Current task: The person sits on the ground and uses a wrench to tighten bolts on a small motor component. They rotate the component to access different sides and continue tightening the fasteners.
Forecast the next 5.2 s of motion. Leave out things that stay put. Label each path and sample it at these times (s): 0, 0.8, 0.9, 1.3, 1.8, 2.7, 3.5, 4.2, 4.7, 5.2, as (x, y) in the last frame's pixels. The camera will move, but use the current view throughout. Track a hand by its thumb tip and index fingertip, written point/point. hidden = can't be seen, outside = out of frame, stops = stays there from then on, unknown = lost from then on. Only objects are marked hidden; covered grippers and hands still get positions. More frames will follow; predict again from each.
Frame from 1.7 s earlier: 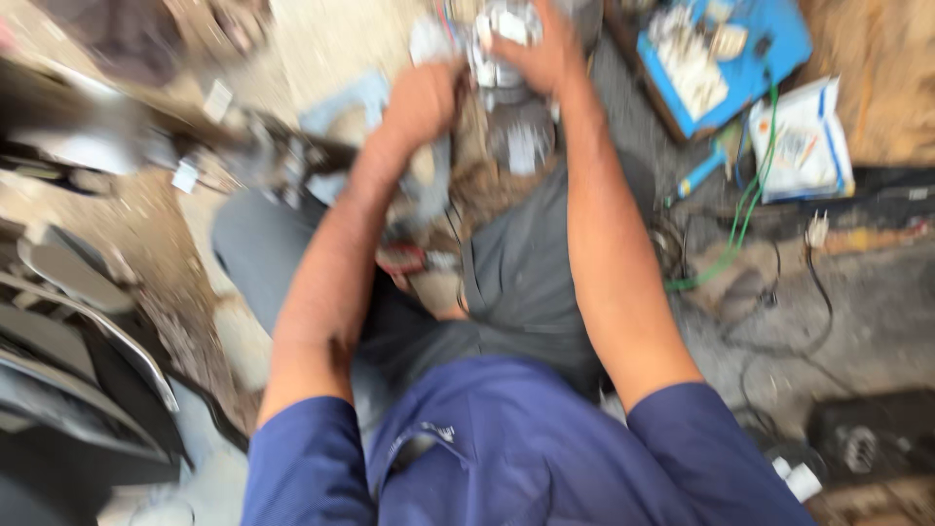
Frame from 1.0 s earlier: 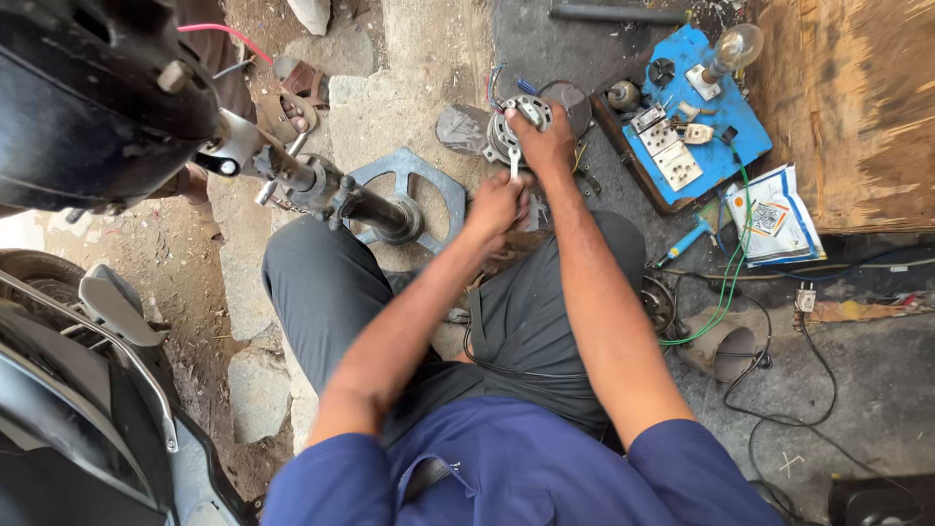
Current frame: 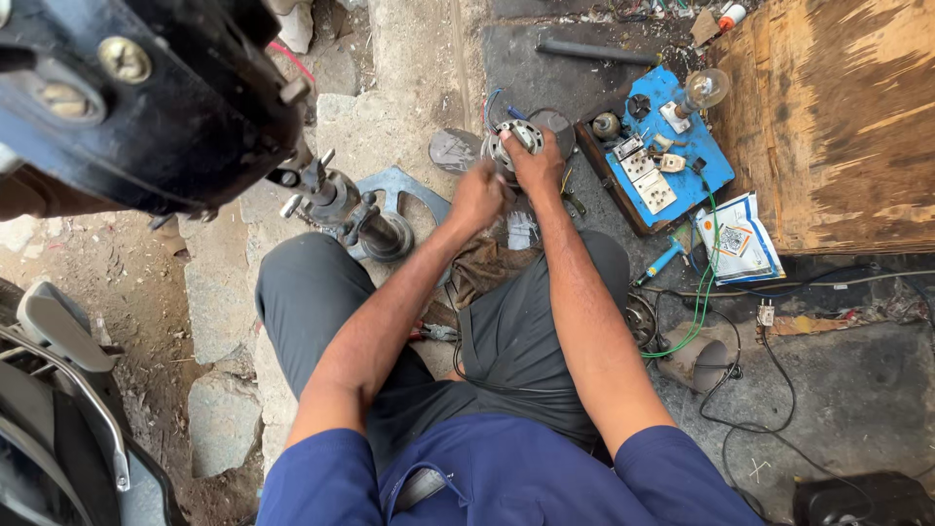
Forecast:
small steel wrench: (488, 166) (500, 157) (488, 155) (478, 149) (480, 169) hidden (513, 142) stops
left hand: (502, 183)/(505, 181) (494, 166)/(489, 153) (492, 163)/(485, 155) (477, 158)/(470, 158) (484, 168)/(480, 169) (479, 152)/(475, 166) (489, 158)/(494, 143) (503, 155)/(497, 139) stops
right hand: (506, 140)/(537, 132) (503, 146)/(533, 131) (505, 147)/(532, 130) (498, 148)/(525, 130) (497, 141)/(528, 119) (504, 136)/(532, 119) (515, 136)/(535, 123) (511, 134)/(547, 113) (517, 136)/(553, 114) (520, 149)/(557, 119)

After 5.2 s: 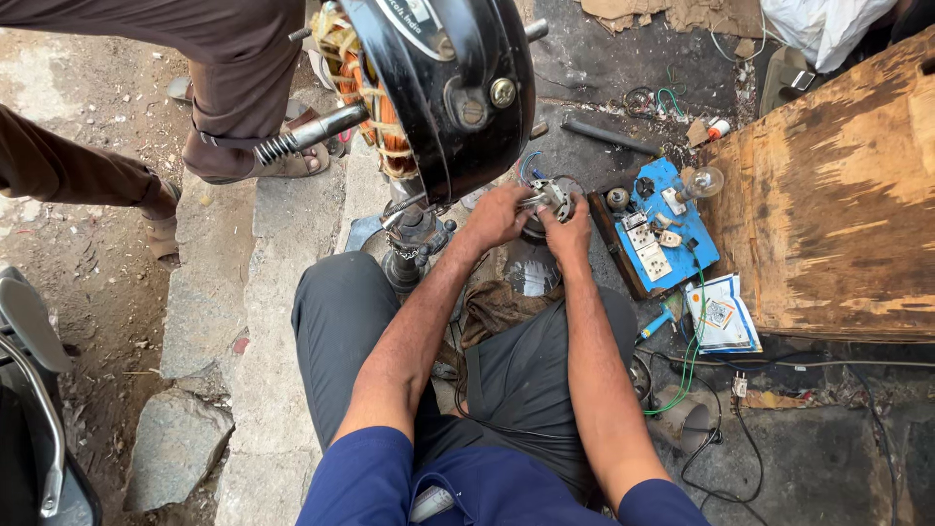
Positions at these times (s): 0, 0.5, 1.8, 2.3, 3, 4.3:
small steel wrench: (532, 202) (528, 203) (497, 205) hidden hidden hidden
left hand: (529, 213)/(528, 199) (524, 211)/(523, 198) (519, 204)/(515, 221) stops
right hand: (541, 211)/(575, 192) (542, 215)/(580, 186) (524, 221)/(535, 210) (523, 215)/(537, 213) (527, 217)/(533, 209) (526, 224)/(539, 214)

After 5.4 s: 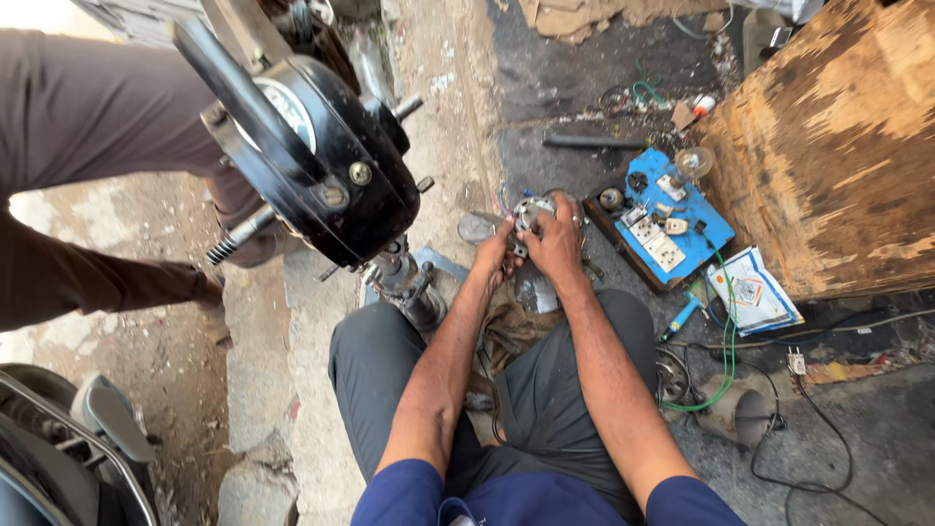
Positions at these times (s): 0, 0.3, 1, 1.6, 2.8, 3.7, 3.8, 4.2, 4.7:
left hand: (511, 217)/(519, 240) (510, 214)/(519, 235) (505, 212)/(512, 229) (509, 209)/(520, 230) (514, 209)/(521, 232) (512, 209)/(519, 233) (511, 210)/(519, 233) (511, 213)/(516, 235) (499, 221)/(498, 240)

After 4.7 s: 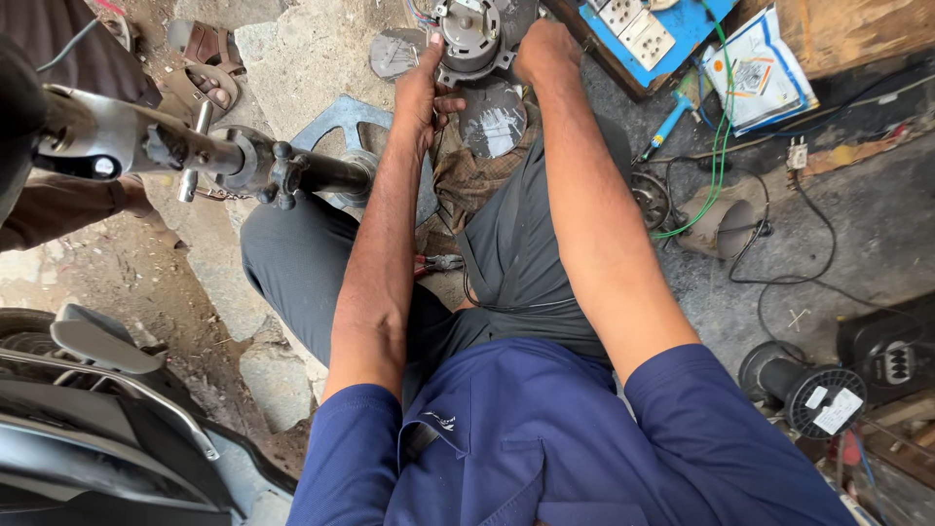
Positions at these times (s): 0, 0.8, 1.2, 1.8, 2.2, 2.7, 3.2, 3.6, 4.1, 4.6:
small round metal motor: (469, 35) (464, 51) (468, 41) (461, 45) (460, 46) (458, 39) (459, 46) (454, 47) (454, 45) (449, 58)
small steel wrench: hidden hidden (447, 58) (445, 61) (447, 65) (448, 71) (450, 76) (453, 78) hidden hidden
left hand: (432, 41)/(444, 66) (416, 45)/(408, 63) (437, 63)/(434, 65) (440, 60)/(431, 63) (432, 62)/(422, 61) (432, 64)/(427, 60) (446, 80)/(455, 92) (453, 85)/(462, 92) (437, 84)/(428, 84) (423, 81)/(420, 80)
right hand: (530, 62)/(541, 46) (478, 10)/(483, 14) (485, 3)/(475, 28) (481, 8)/(466, 31) (480, 5)/(454, 34) (478, 2)/(458, 27) (471, 5)/(450, 34) (464, 8)/(449, 32) (475, 8)/(461, 47) (441, 100)/outside

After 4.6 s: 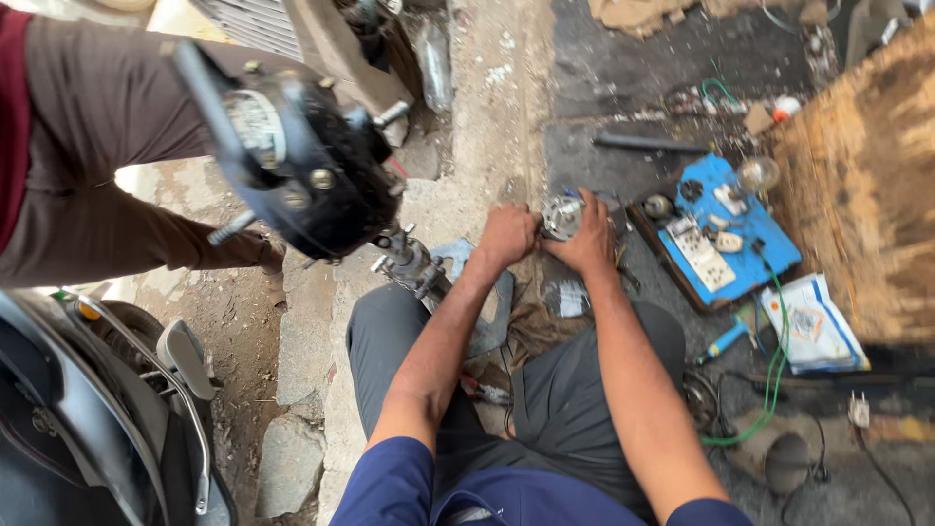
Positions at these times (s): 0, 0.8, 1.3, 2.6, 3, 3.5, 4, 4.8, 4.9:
left hand: (536, 226)/(533, 225) (542, 233)/(524, 227) (555, 235)/(548, 220) (537, 226)/(528, 228) (555, 252)/(536, 232) (547, 220)/(537, 224) (542, 220)/(535, 222) (545, 226)/(533, 225) (546, 235)/(538, 232)
right hand: (543, 243)/(587, 186) (542, 231)/(574, 191) (553, 222)/(582, 188) (533, 230)/(574, 194) (538, 225)/(581, 190) (542, 223)/(582, 189) stops

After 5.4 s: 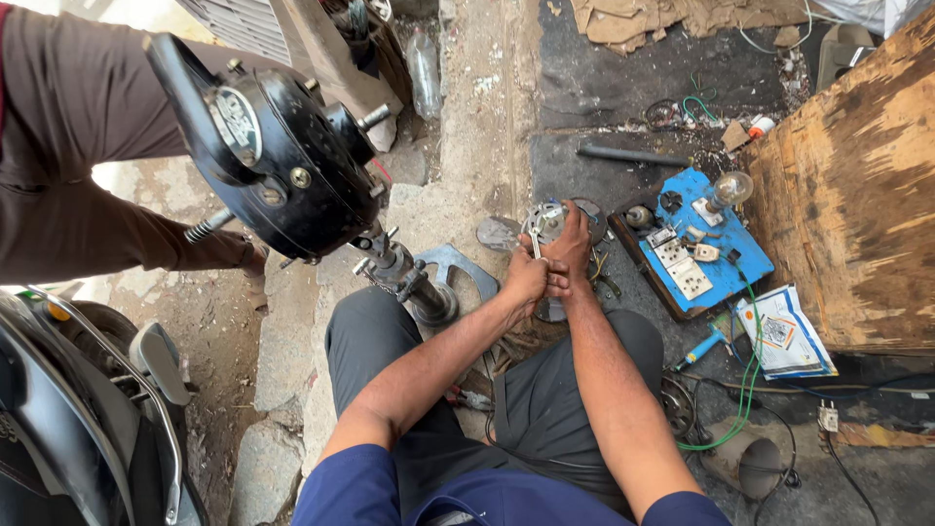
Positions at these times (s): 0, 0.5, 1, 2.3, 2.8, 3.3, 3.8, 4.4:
small round metal motor: (546, 224) (548, 230) (545, 231) (537, 243) (536, 230) (537, 236) stops
small steel wrench: (535, 245) (540, 242) (513, 235) (502, 254) (554, 278) (523, 240) (538, 242) (532, 242)
left hand: (544, 262)/(541, 248) (541, 258)/(550, 265) (508, 229)/(512, 234) (502, 239)/(496, 242) (549, 290)/(556, 297) (520, 250)/(519, 235) (531, 252)/(524, 241) (530, 252)/(521, 244)
right hand: (521, 238)/(567, 200) (525, 242)/(569, 209) (518, 243)/(568, 210) (516, 255)/(552, 216) stops

